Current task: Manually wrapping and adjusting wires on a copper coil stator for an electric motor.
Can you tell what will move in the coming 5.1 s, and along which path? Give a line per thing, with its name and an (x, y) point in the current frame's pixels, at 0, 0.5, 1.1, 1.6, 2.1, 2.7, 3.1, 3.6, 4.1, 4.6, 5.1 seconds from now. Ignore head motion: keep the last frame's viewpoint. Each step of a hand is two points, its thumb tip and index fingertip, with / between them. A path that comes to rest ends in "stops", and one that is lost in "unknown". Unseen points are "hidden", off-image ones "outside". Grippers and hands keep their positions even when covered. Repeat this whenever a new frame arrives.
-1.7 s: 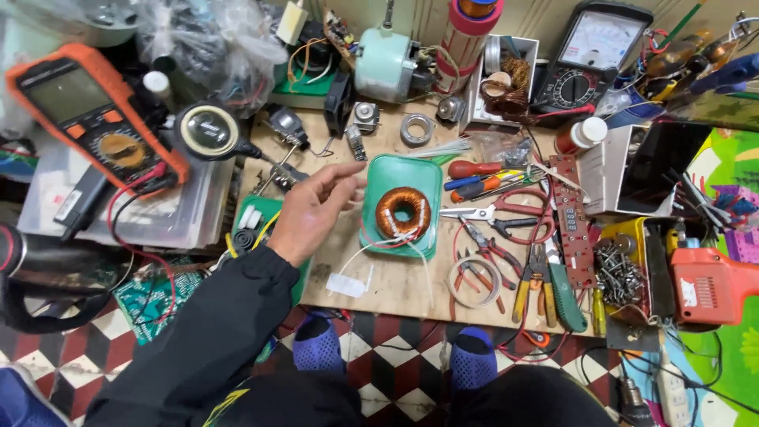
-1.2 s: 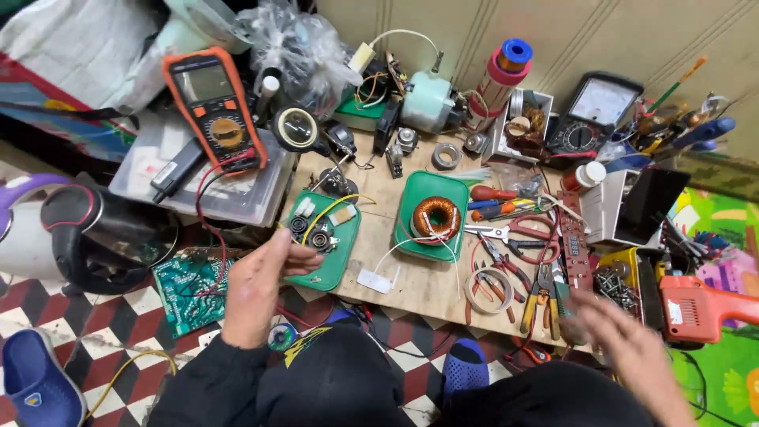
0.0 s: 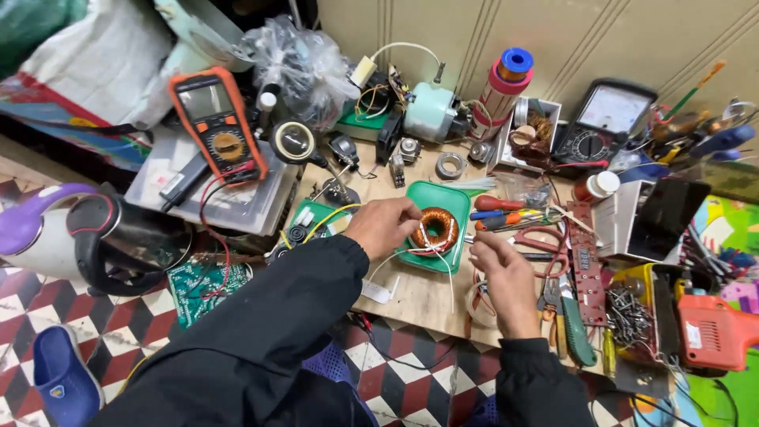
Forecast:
copper wire toroidal coil: (434, 230) (435, 234) (438, 229) (438, 231) (436, 228) (477, 262) (505, 292) (469, 290) (466, 291) (467, 291) (461, 283)
left hand: (415, 225)/(415, 216) (431, 239)/(416, 218) (431, 274)/(440, 201) (426, 260)/(437, 202) (442, 253)/(429, 206) (474, 306)/(466, 234) outside/(478, 338) (464, 355)/(414, 278) (459, 306)/(433, 274) (462, 309)/(423, 266) (446, 311)/(414, 270)
right hand: (477, 245)/(479, 232) (462, 238)/(464, 227) (468, 244)/(467, 232) (466, 247)/(460, 237) (474, 236)/(465, 233) (516, 263)/(483, 243) (566, 309)/(506, 263) (520, 301)/(480, 268) (508, 299)/(475, 277) (510, 299)/(473, 272) (496, 299)/(473, 273)

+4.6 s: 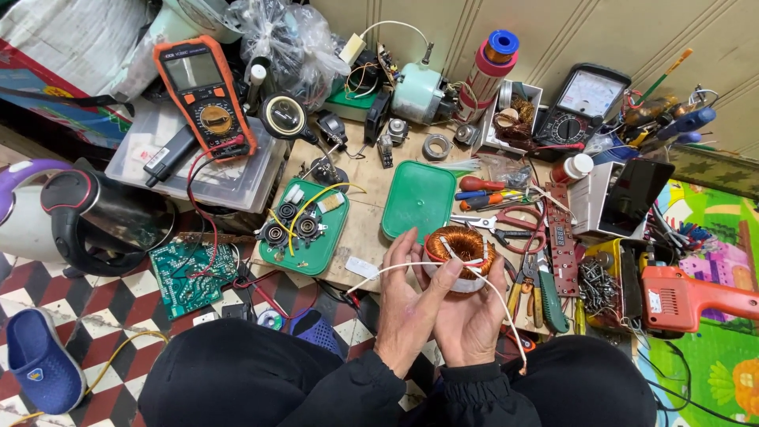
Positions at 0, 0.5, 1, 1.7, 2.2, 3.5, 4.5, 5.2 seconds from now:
copper wire toroidal coil: (459, 255) (453, 249) (448, 239) (420, 212) (417, 207) (429, 203) stops
left hand: (456, 270)/(415, 233) (440, 273)/(406, 238) (423, 268)/(433, 248) (389, 225)/(389, 211) (390, 223)/(388, 209) (402, 225)/(411, 226) (410, 227)/(417, 230) (429, 238)/(436, 238)
right hand: (500, 261)/(464, 237) (486, 262)/(463, 239) (485, 246)/(457, 223) (448, 194)/(436, 190) (440, 181)/(435, 181) (447, 243)/(443, 246) (446, 261)/(442, 259) (436, 256)/(431, 257)

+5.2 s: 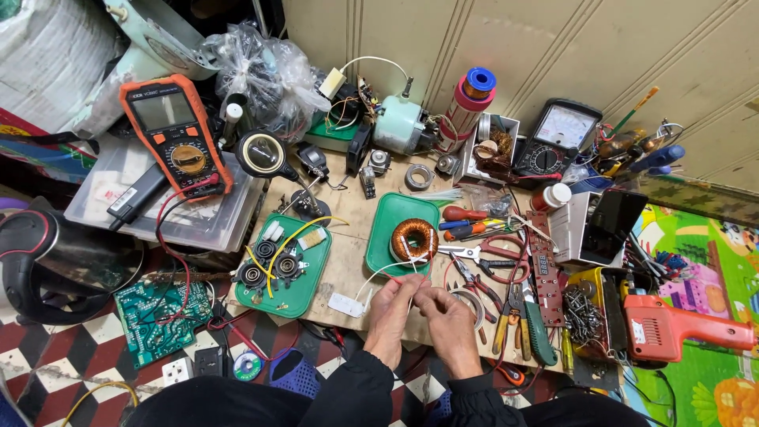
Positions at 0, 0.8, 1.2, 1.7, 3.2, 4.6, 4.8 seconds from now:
left hand: (415, 281)/(422, 279) (385, 291)/(393, 258) (403, 295)/(410, 251) (391, 306)/(395, 286) (395, 263)/(392, 257) (392, 278)/(390, 266) (385, 282)/(383, 263)
right hand: (422, 297)/(417, 298) (430, 273)/(426, 272) (422, 278)/(418, 270) (417, 277)/(413, 275) (415, 274)/(417, 266) (421, 272)/(423, 260) (427, 273)/(427, 266)

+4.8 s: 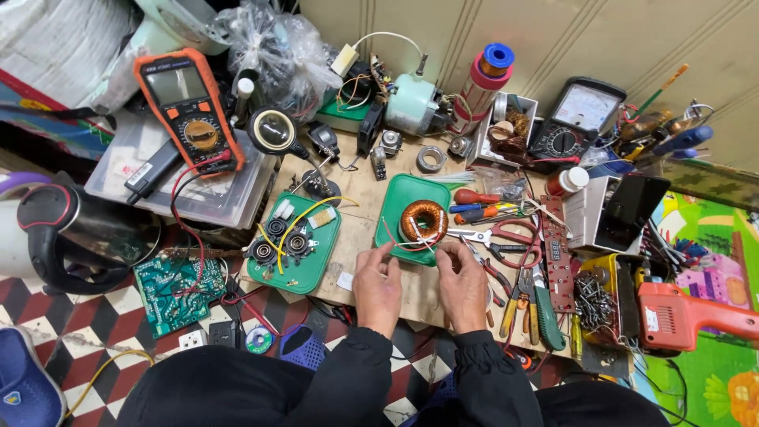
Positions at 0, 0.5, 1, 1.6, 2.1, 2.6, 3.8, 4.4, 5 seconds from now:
left hand: (395, 263)/(393, 244) (410, 280)/(410, 270) (416, 259)/(415, 252) (414, 255)/(412, 251) stops

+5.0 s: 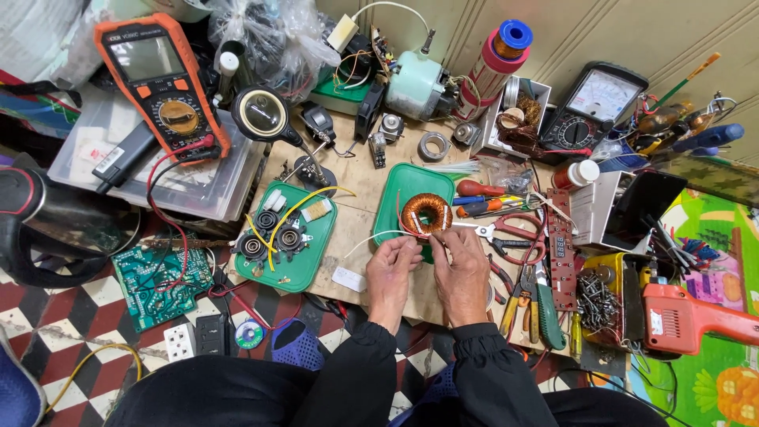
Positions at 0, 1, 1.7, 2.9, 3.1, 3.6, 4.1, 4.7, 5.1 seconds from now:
left hand: (413, 242)/(412, 240) (415, 253)/(413, 250) (414, 251)/(413, 247) (421, 234)/(398, 206) (420, 235)/(399, 207) (423, 242)/(399, 207) (420, 239)/(405, 196) stops
right hand: (430, 240)/(430, 239) (431, 234)/(432, 235) (430, 234)/(430, 235) (431, 236)/(431, 236) (430, 236)/(430, 236) (430, 237)/(429, 236) (430, 236)/(429, 235) (443, 240)/(441, 226) (432, 243)/(436, 230)

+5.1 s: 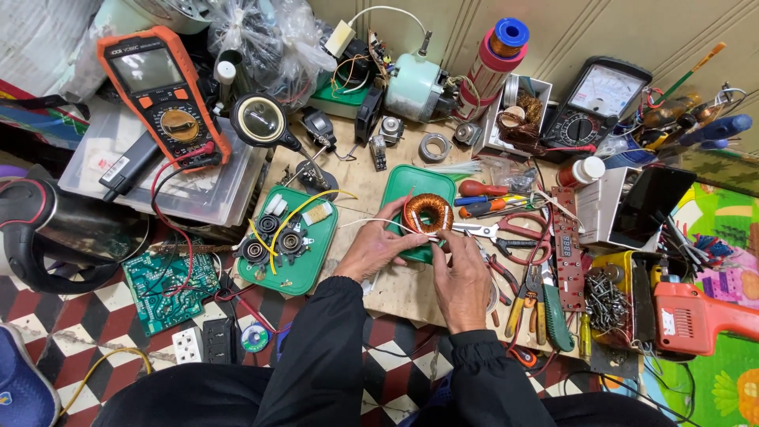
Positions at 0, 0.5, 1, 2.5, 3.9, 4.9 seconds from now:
copper wire toroidal coil: (427, 215) (425, 214) (421, 216) (420, 212) (435, 201) (428, 192)
rectangular ceramic resistor with leads: (317, 212) (317, 212) (317, 212) (317, 212) hidden (340, 190)
left hand: (422, 241)/(404, 202) (421, 241)/(405, 202) (422, 239)/(407, 199) (418, 240)/(409, 194) (397, 223)/(394, 208) (406, 234)/(403, 207)
right hand: (434, 246)/(437, 232) (432, 242)/(435, 229) (429, 245)/(421, 229) (439, 244)/(440, 234) (322, 199)/(319, 196) (343, 212)/(343, 187)

